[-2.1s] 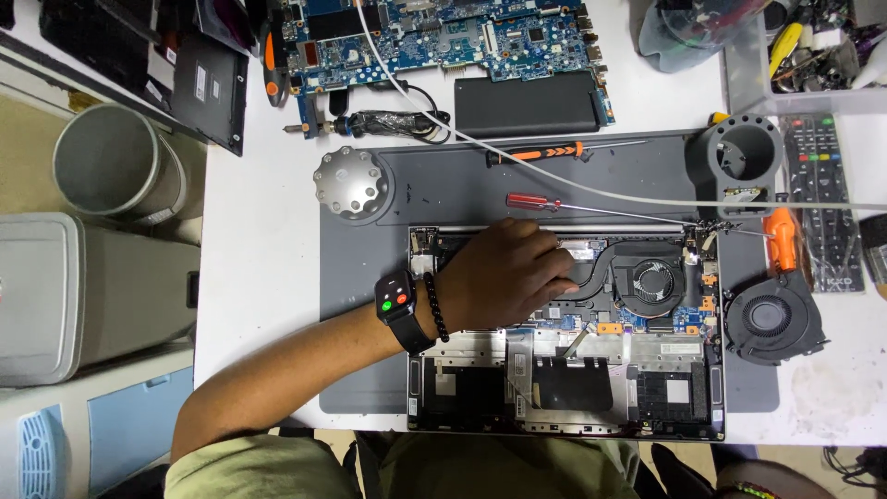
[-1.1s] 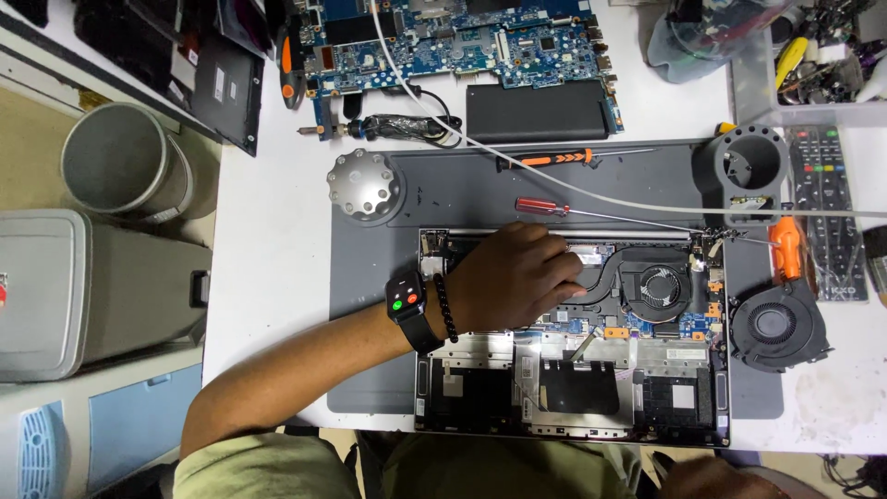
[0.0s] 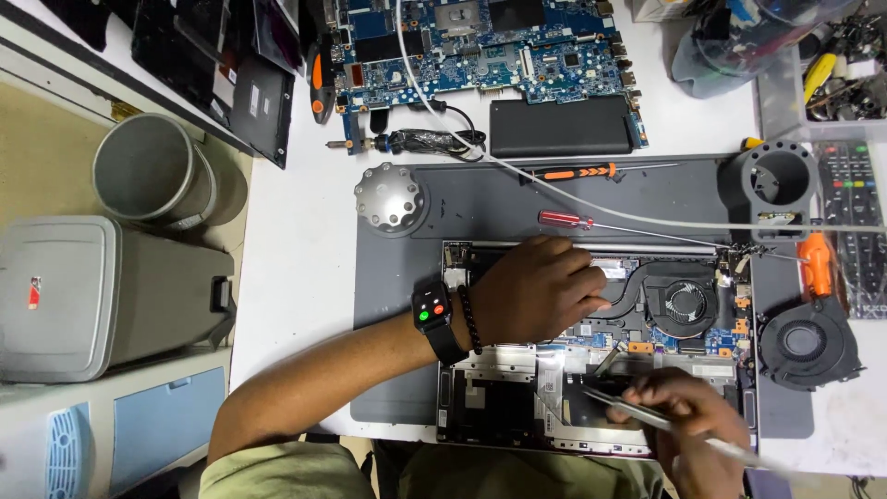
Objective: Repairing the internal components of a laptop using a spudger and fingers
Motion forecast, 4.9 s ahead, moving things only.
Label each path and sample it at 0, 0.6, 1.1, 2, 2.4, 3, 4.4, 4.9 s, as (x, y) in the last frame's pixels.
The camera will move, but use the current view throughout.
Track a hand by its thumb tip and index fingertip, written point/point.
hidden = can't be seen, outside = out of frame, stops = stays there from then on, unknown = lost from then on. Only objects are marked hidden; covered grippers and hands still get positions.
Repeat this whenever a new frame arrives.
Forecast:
metal tweezers: (665, 423) (656, 435) (668, 437) (670, 436) (670, 436) (670, 436) (674, 434) (647, 437)
right hand: (692, 424)/(643, 401) (616, 426)/(626, 423) (627, 420)/(648, 423) (626, 422)/(642, 425) (623, 422)/(640, 424) (619, 419)/(639, 422) (644, 427)/(655, 417) (618, 431)/(627, 426)

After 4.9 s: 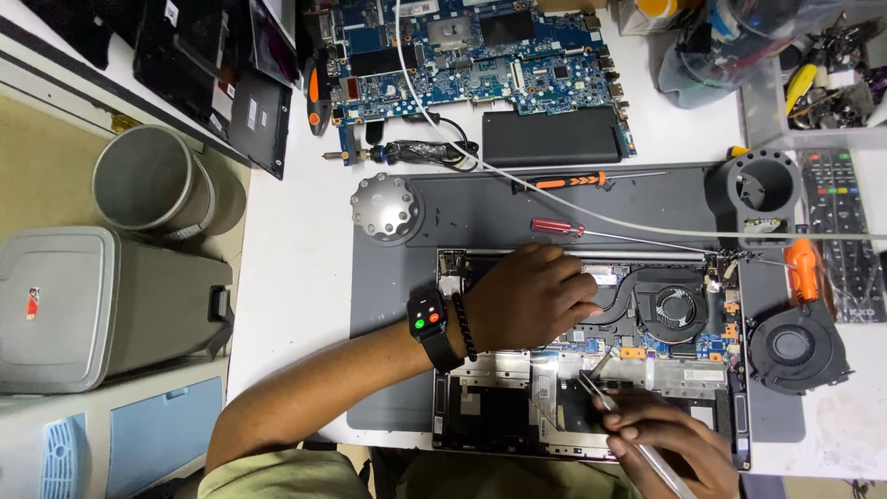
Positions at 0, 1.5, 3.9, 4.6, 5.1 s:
metal tweezers: (638, 441) (601, 463) (546, 459) (562, 421) (562, 423)
left hand: (601, 313)/(574, 303) (537, 454)/(565, 441) (544, 459)/(563, 446) (519, 391)/(529, 368) (518, 391)/(527, 368)
right hand: (609, 436)/(618, 431) (573, 460)/(595, 468) (626, 466)/(593, 462) (623, 455)/(602, 410) (625, 447)/(619, 419)

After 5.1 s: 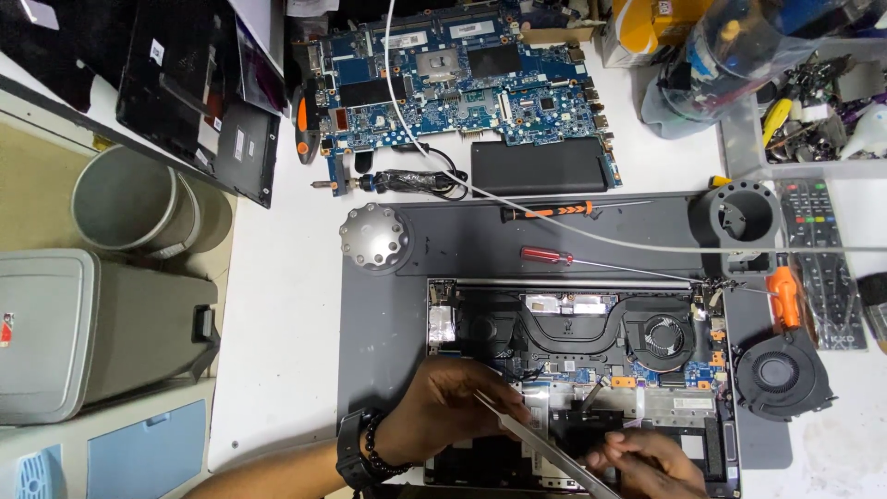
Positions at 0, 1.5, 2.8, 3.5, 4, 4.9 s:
metal tweezers: (552, 452) (577, 455) (570, 451) (549, 465) (555, 490) outside
left hand: (506, 423)/(515, 399) (517, 427)/(527, 414) (496, 442)/(533, 434) (506, 438)/(509, 430) (531, 487)/(537, 464) outside
right hand: (614, 473)/(608, 444) (622, 484)/outside (661, 470)/(626, 440) (582, 484)/(572, 460) outside/(573, 479) outside/(582, 488)

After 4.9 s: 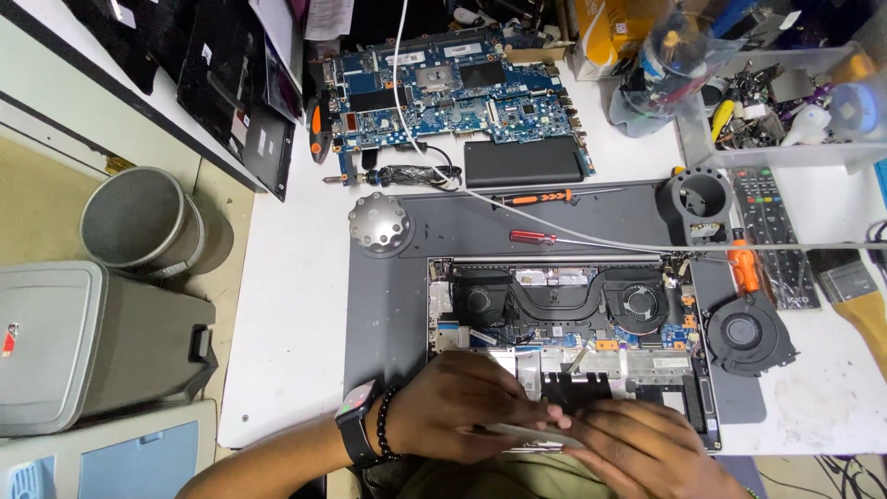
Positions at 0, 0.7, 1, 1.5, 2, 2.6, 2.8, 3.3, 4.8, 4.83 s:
metal tweezers: (534, 434) (544, 479) (586, 469) (664, 423) (650, 419) (653, 417) (652, 419) (754, 432) (836, 456) (836, 456)
left hand: (532, 434)/(551, 414) (551, 491)/(572, 473) (506, 480)/(510, 475) (455, 376)/(468, 340) (497, 327)/(496, 324) (498, 322)/(516, 307) (499, 317)/(525, 304) (559, 336)/(586, 298) (613, 327)/(658, 332) (615, 327)/(657, 333)
right hand: (574, 454)/(579, 427) (566, 478)/(570, 452) (621, 472)/(635, 448) (676, 425)/(697, 452) (670, 422)/(681, 440) (667, 420)/(683, 439) (667, 422)/(684, 442) (780, 450)/(733, 454) (821, 421)/(771, 464) (821, 421)/(772, 465)

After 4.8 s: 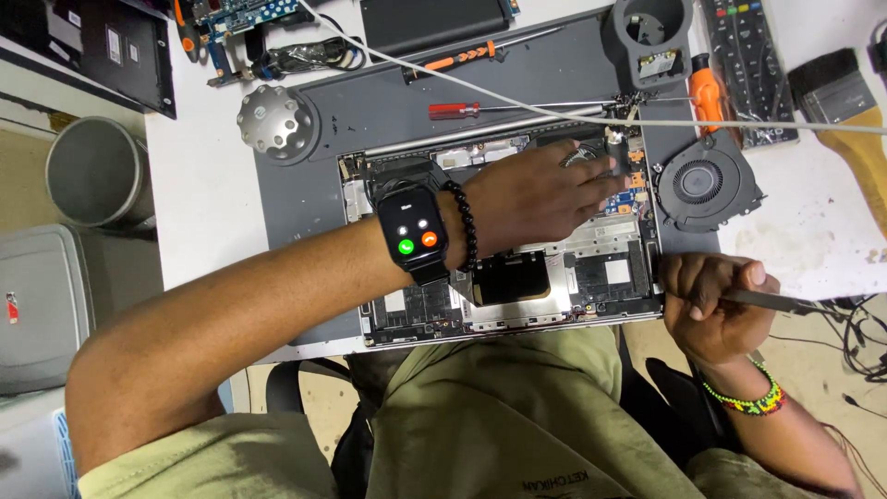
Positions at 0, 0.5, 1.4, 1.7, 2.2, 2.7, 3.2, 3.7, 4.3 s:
metal tweezers: (769, 302) (769, 303) (767, 301) (768, 301) (729, 255) (780, 182) (654, 164) (664, 172) (451, 140)
left hand: (548, 202)/(594, 202) (544, 215)/(561, 217) (566, 221)/(569, 220) (563, 221)/(555, 226) (558, 229)/(558, 232) (422, 224)/(471, 212) (349, 231)/(375, 210) (346, 227)/(375, 210) (361, 247)/(377, 225)
right hand: (756, 268)/(703, 321) (751, 269)/(706, 322) (751, 271)/(701, 324) (751, 273)/(702, 323) (761, 256)/(709, 280) (773, 180)/(784, 177) (669, 204)/(682, 180) (673, 221)/(679, 188) (482, 156)/(499, 152)

